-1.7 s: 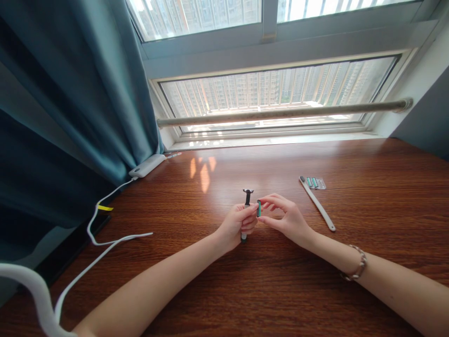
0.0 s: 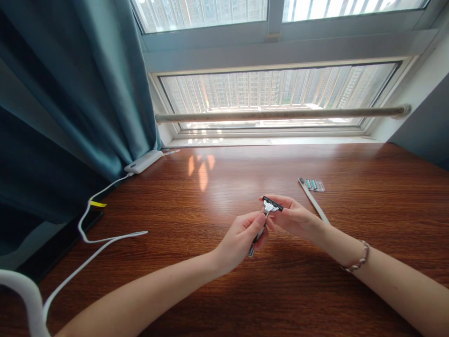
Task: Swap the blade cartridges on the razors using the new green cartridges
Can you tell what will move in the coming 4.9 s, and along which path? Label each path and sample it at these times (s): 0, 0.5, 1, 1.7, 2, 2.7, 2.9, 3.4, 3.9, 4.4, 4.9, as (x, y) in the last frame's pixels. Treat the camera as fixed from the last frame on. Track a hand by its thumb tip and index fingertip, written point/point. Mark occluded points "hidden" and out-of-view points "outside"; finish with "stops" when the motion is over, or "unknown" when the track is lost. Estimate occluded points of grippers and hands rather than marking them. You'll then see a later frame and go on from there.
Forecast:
left hand: (265, 215)/(274, 233) (264, 216)/(272, 235) (266, 218)/(273, 236) (267, 219)/(275, 238) (263, 216)/(272, 233) (264, 216)/(272, 235) (265, 216)/(272, 236) (264, 214)/(272, 232) (266, 215)/(273, 233) (269, 222)/(274, 232) (260, 209)/(272, 218)
right hand: (280, 212)/(264, 199) (279, 213)/(264, 199) (277, 215)/(265, 200) (280, 218)/(264, 202) (279, 215)/(266, 199) (279, 216)/(267, 199) (279, 216)/(268, 200) (279, 214)/(267, 200) (279, 213)/(264, 199) (279, 210)/(263, 199) (315, 185)/(312, 167)

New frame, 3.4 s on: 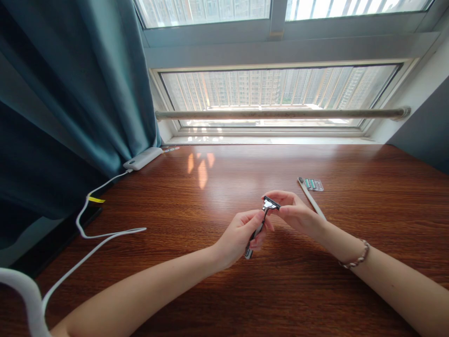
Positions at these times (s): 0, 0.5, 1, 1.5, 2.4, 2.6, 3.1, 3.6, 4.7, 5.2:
gray and black razor handle: (259, 229) (259, 229) (258, 227) (255, 226) (258, 225) (258, 226) (256, 227) (254, 228) (348, 193) (355, 198)
green blade cartridge: (272, 202) (271, 202) (272, 202) (266, 197) (266, 198) (265, 199) (265, 201) (266, 202) (342, 173) (346, 181)
clear pack of green cartridges: (314, 185) (314, 185) (314, 185) (313, 183) (354, 184) (365, 187) (372, 186) stops
white toothbrush: (315, 204) (315, 204) (315, 204) (315, 204) (315, 204) (315, 204) (315, 204) (320, 204) (376, 202) (369, 202)
left hand: (263, 211)/(272, 230) (266, 213)/(273, 231) (269, 220)/(273, 229) (260, 207)/(272, 216) (261, 208)/(272, 216) (262, 208)/(272, 216) (261, 209)/(267, 217) (260, 211)/(263, 220) (344, 183)/(352, 189) (353, 204)/(360, 201)
right hand: (278, 212)/(267, 198) (278, 211)/(264, 197) (279, 208)/(263, 197) (314, 184)/(311, 167) (358, 190)/(351, 170) (371, 193)/(364, 172) (362, 192)/(358, 178) (322, 206)/(325, 207) (350, 204)/(347, 205) (354, 206)/(350, 204)

